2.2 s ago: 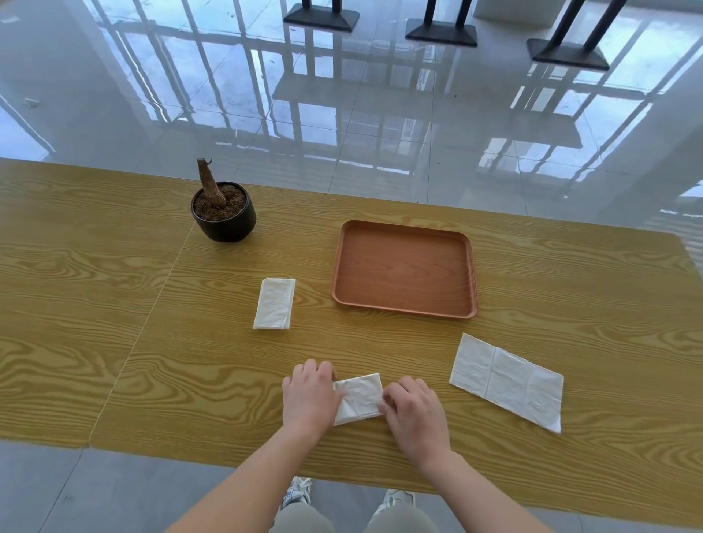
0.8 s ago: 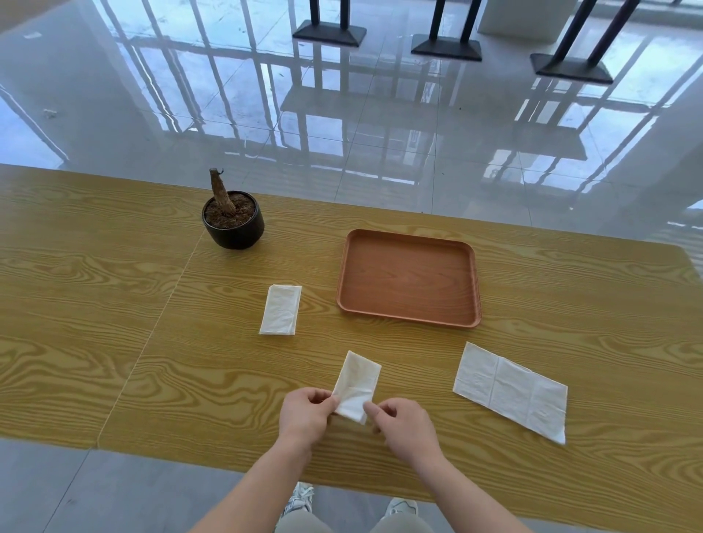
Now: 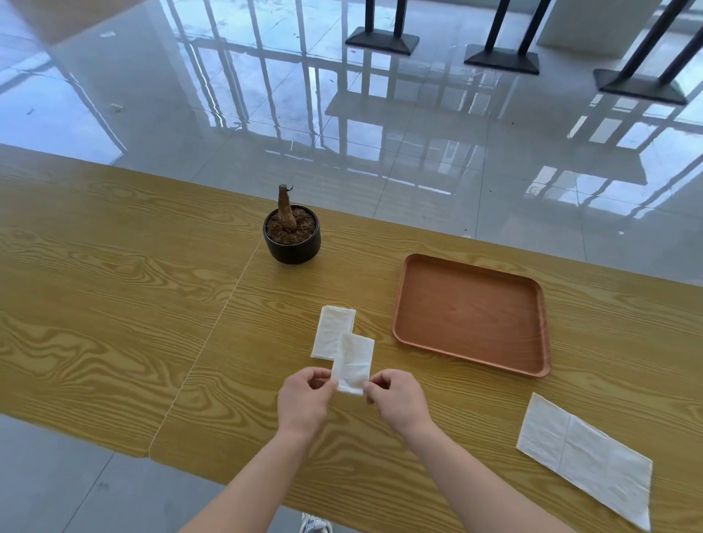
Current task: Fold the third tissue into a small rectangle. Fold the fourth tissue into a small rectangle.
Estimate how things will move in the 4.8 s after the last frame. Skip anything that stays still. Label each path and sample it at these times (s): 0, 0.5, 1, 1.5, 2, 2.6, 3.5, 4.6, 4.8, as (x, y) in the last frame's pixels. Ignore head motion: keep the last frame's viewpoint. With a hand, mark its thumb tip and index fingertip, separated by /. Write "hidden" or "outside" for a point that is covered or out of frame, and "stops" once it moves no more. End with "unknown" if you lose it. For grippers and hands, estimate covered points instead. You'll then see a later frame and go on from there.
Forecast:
folded white tissue: (353, 363) (336, 331) stops
white tissue: (585, 458) (585, 458) (585, 458) (585, 458) (585, 458) (582, 454) (466, 424) (430, 424) (427, 426)
left hand: (338, 379)/(334, 378) (321, 343)/(319, 342) (319, 343)/(316, 341) (315, 343)/(310, 335) (387, 385)/(388, 375) (543, 448)/(541, 432) (397, 451)/(410, 458) (396, 441)/(394, 417) (397, 437)/(395, 418)
right hand: (365, 385)/(366, 399) (348, 345)/(348, 356) (346, 347)/(349, 350) (357, 348)/(357, 354) (459, 406)/(457, 412) (637, 496)/(636, 491) (515, 453)/(512, 439) (488, 418)/(489, 420) (479, 421)/(483, 410)

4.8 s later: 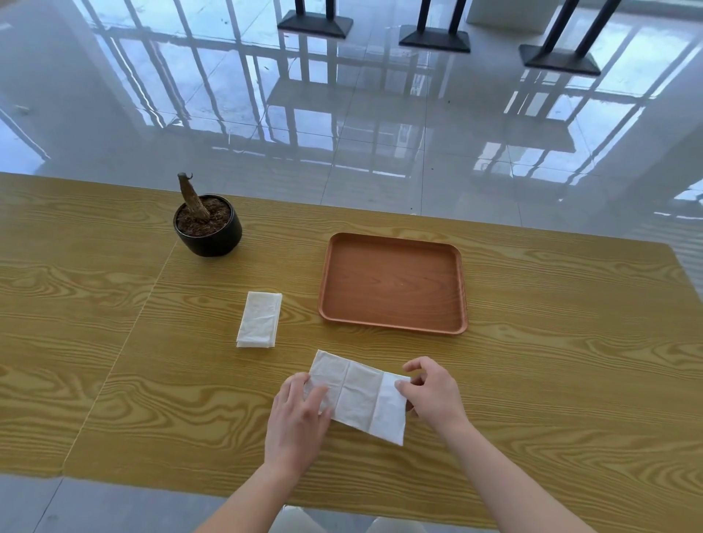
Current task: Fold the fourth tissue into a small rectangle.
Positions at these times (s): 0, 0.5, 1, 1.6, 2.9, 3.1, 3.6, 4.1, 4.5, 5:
white tissue: (356, 396) (344, 389) (341, 391) (343, 394) (344, 393) (344, 393) (345, 401) (347, 411) stops
left hand: (327, 411)/(324, 393) (321, 406)/(319, 397) (336, 418)/(327, 405) (325, 434)/(324, 420) (327, 378)/(307, 343) (326, 366)/(316, 344) (326, 378)/(326, 377) (317, 419)/(322, 417) (320, 436)/(331, 417) (332, 417)/(330, 405)
right hand: (401, 383)/(405, 372) (378, 372)/(375, 363) (372, 400)/(376, 403) (374, 413)/(373, 415) (368, 366)/(368, 350) (365, 367)/(367, 345) (369, 373)/(369, 374) (373, 411)/(369, 411) (380, 425)/(368, 411) (372, 425)/(378, 428)

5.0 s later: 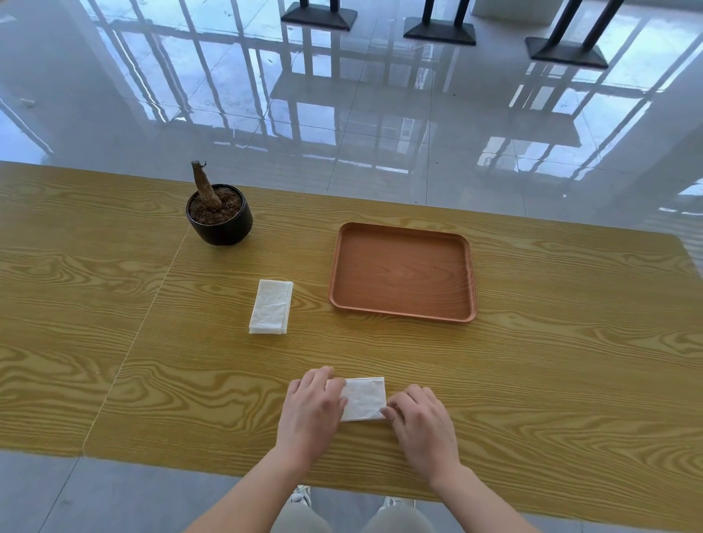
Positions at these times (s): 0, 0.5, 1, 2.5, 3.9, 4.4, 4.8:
white tissue: (360, 399) (358, 403) (361, 409) (269, 302) hidden hidden hidden
left hand: (344, 401)/(342, 389) (337, 393)/(345, 383) (344, 404)/(343, 404) (254, 315)/(252, 313) (261, 311)/(253, 311) (266, 309)/(262, 309) (264, 303)/(260, 302)
right hand: (384, 409)/(390, 412) (381, 408)/(393, 407) (382, 402)/(395, 401) (281, 315)/(286, 324) (282, 311)/(287, 320) (282, 312)/(288, 320) (274, 313)/(286, 319)

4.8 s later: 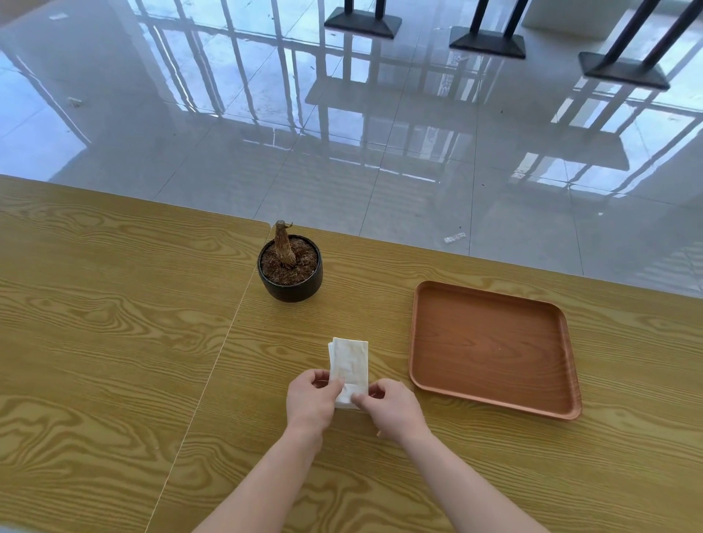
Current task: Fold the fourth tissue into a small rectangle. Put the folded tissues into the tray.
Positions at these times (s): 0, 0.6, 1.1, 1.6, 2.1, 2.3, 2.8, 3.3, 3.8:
stack of folded white tissues: (349, 373) (348, 381) (349, 388) (361, 385) (391, 383) (422, 376) (460, 340) (460, 335) (455, 312)
left hand: (341, 380)/(336, 379) (336, 397)/(335, 387) (330, 400)/(338, 390) (339, 396)/(330, 373) (371, 379)/(369, 362) (404, 368)/(402, 354) (437, 329)/(437, 319) (433, 354)/(438, 344) (427, 327)/(432, 328)
right hand: (353, 393)/(362, 398) (362, 405)/(366, 418) (364, 391)/(369, 392) (386, 378)/(387, 384) (419, 386)/(424, 392) (452, 380)/(456, 386) (483, 344)/(486, 351) (474, 362)/(488, 348) (472, 334)/(482, 329)

